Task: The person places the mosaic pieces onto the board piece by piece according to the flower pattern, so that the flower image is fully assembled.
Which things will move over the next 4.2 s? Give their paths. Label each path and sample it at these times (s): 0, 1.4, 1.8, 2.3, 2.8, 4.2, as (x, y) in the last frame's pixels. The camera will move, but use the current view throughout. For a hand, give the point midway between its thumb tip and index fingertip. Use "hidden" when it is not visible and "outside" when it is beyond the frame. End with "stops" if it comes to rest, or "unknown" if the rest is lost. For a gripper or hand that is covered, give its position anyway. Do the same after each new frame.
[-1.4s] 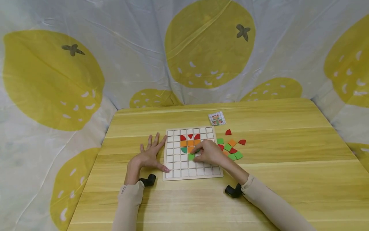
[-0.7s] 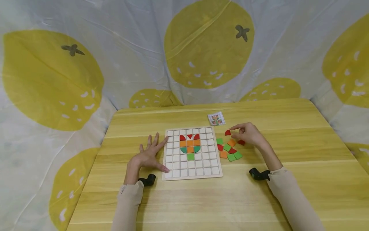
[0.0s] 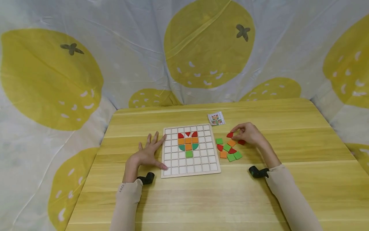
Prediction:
red quarter-circle mosaic piece: (229, 135) (198, 153) stops
right hand: (228, 136) (196, 153) (195, 153) (195, 154) (201, 149) (219, 143)

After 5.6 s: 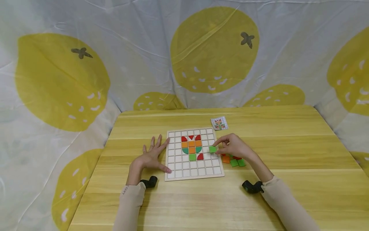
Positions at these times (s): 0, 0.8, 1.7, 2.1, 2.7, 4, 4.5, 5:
green square mosaic piece: (213, 150) (207, 157) stops
right hand: (211, 151) (205, 159) (204, 157) (204, 157) (225, 145) (242, 151) (238, 154) (233, 151)

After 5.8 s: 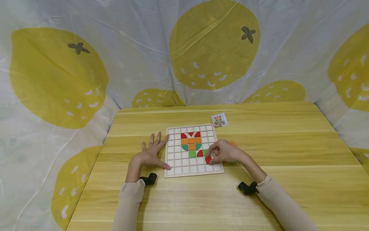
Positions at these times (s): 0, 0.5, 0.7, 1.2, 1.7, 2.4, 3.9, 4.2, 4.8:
orange square mosaic piece: (233, 143) (233, 143) (233, 143) (233, 143) (233, 143) (233, 143) (214, 151) (204, 159) (201, 160)
right hand: (204, 162) (204, 161) (203, 161) (203, 161) (203, 160) (228, 144) (212, 152) (201, 161) (200, 161)

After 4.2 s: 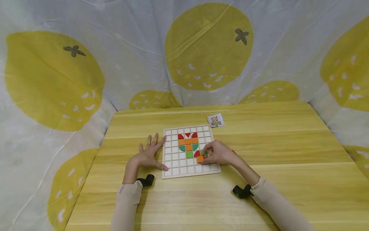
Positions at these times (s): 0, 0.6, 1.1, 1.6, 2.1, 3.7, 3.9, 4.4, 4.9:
green square mosaic piece: (226, 150) (226, 150) (226, 150) (226, 150) hidden (225, 144) (225, 143) (206, 149) (191, 162)
right hand: (198, 161) (197, 161) (195, 163) (195, 162) (210, 148) (224, 146) (224, 145) (204, 150) (188, 164)

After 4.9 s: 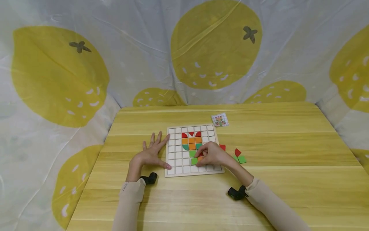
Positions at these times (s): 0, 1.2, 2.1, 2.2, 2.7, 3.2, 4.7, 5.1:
green square mosaic piece: (235, 160) (235, 160) (235, 160) (234, 159) (231, 152) (231, 154) (231, 153) (213, 157)
right hand: (192, 163) (191, 162) (227, 154) (230, 157) (230, 154) (230, 155) (229, 155) (211, 160)

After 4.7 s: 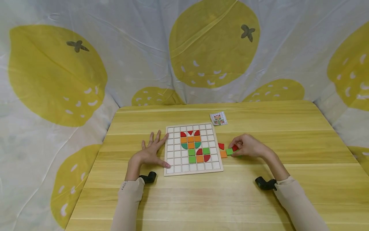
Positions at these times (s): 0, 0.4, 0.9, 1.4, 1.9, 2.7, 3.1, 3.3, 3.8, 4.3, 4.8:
green square mosaic piece: (229, 151) (212, 156) (195, 166) stops
right hand: (227, 153) (210, 159) (193, 169) (191, 169) (189, 169) (228, 143) (231, 147) (230, 146) (233, 145) (230, 146) (228, 146)

